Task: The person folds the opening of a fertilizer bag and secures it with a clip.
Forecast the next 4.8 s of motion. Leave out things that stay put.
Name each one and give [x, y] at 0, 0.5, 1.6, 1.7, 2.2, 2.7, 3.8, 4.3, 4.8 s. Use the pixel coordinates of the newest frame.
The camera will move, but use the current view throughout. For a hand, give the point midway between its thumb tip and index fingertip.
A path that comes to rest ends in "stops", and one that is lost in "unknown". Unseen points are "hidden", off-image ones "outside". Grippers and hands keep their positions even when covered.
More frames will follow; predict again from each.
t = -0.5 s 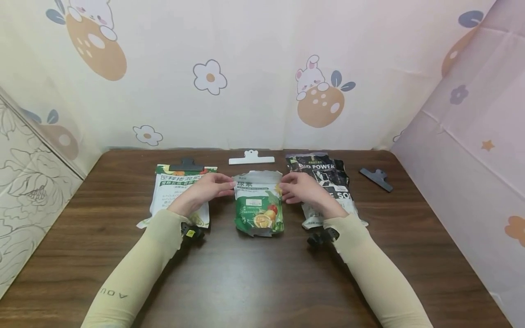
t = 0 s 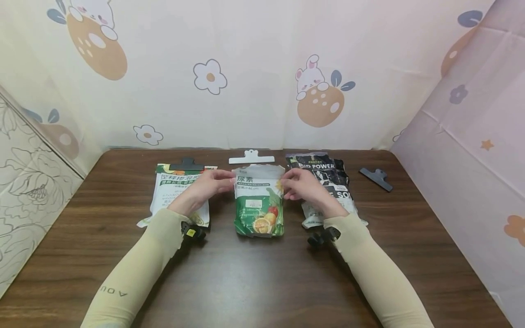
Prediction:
green and white fertilizer bag: [259, 202] [259, 199] [260, 190] [260, 187] [260, 185] [259, 187] stops
left hand: [242, 178] [243, 174] [238, 163] [238, 162] [237, 161] [237, 158] [241, 164] stops
right hand: [289, 181] [291, 176] [295, 168] [296, 167] [299, 166] [299, 166] [292, 160] [256, 166] [244, 167]

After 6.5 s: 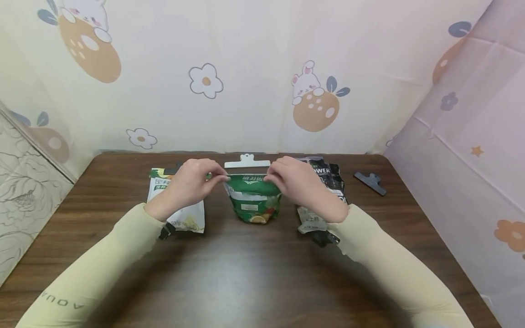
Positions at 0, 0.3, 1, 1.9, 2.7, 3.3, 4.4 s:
right hand: [273, 180] [282, 181] [288, 183] [294, 161] [269, 159] [258, 158] [261, 165]

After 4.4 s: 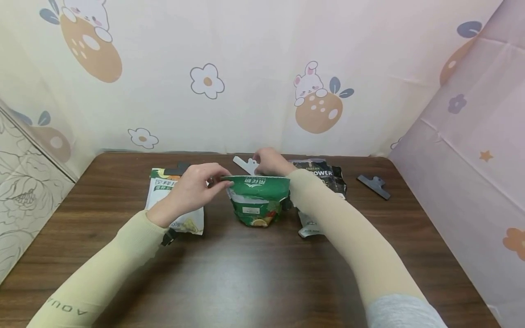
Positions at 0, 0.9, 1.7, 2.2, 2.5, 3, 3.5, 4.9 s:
white bag clip: [249, 167] [248, 170] [261, 161] [263, 158] [257, 166] [253, 178] stops
left hand: [238, 183] [241, 188] [240, 193] [240, 194] [241, 192] [241, 191] [241, 192] [239, 196]
right hand: [262, 167] [262, 167] [270, 154] [275, 150] [270, 157] [263, 168] [263, 171] [267, 169]

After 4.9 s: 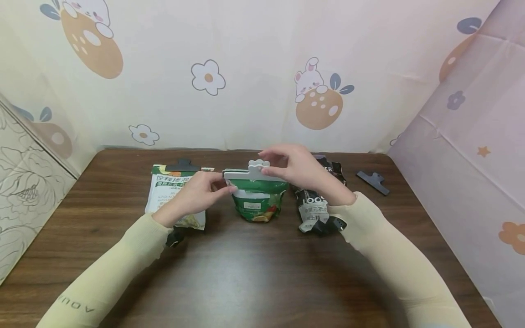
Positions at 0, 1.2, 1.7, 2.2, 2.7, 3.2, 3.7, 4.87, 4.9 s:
green and white fertilizer bag: [258, 195] [257, 194] [256, 198] [256, 198] [255, 198] [255, 199] [255, 201] [258, 207] [258, 207]
white bag clip: [256, 173] [258, 172] [258, 170] [256, 168] [255, 169] [254, 174] [253, 175] [244, 174] [244, 174]
left hand: [240, 191] [244, 193] [244, 192] [243, 190] [244, 190] [245, 191] [242, 190] [270, 178] [272, 177]
right hand: [268, 165] [282, 192] [283, 195] [278, 186] [281, 183] [282, 186] [280, 192] [325, 180] [327, 179]

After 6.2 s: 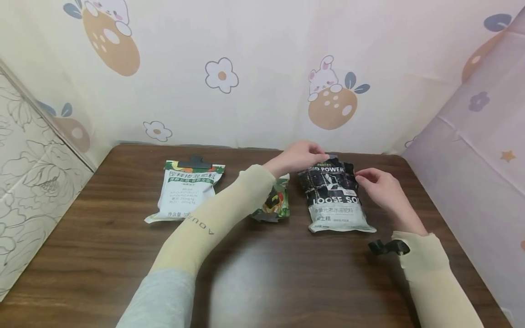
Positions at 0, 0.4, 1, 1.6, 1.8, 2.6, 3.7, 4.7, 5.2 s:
black and white fertilizer bag: [332, 192] [332, 192] [333, 192] [333, 192] [333, 192] [336, 191] [340, 182] stops
left hand: [336, 157] [343, 158] [338, 166] [334, 155] [338, 155] [345, 150] [365, 143] [371, 146] [373, 149]
right hand: [367, 175] [368, 178] [364, 182] [364, 183] [364, 184] [368, 184] [379, 178] [381, 178] [388, 175]

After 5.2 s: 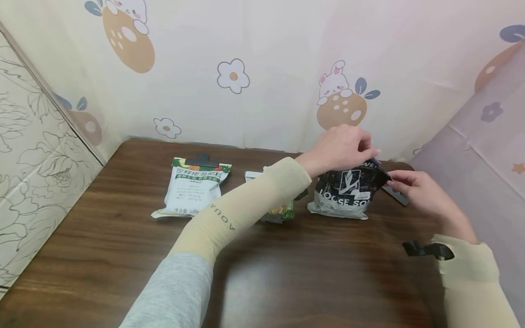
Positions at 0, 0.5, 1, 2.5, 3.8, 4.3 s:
left hand: [381, 155] [378, 156] [376, 153] [377, 158] [370, 161] [369, 162]
right hand: [396, 182] [392, 175] [377, 161] [384, 174] [391, 181] [415, 178]

